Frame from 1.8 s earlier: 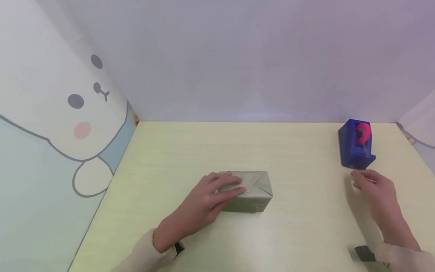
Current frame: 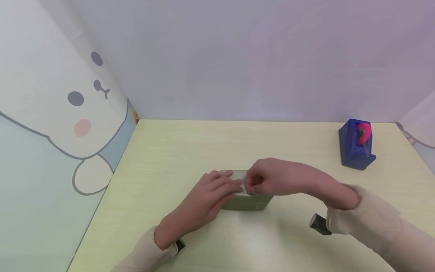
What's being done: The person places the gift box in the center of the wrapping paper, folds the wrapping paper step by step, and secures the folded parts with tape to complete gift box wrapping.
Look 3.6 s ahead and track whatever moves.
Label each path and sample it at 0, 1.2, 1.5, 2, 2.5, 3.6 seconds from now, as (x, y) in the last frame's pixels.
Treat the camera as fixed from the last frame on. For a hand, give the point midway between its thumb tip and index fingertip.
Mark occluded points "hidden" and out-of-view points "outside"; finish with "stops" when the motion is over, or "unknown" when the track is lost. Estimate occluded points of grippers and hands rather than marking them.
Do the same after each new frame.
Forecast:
gift box wrapped in silver-green paper: (246, 190) (247, 190) (246, 190) (247, 186) (260, 148) (250, 157)
left hand: (238, 197) (238, 196) (236, 198) (235, 186) (233, 173) (233, 172)
right hand: (254, 196) (269, 199) (270, 177) (257, 179) (279, 150) (270, 164)

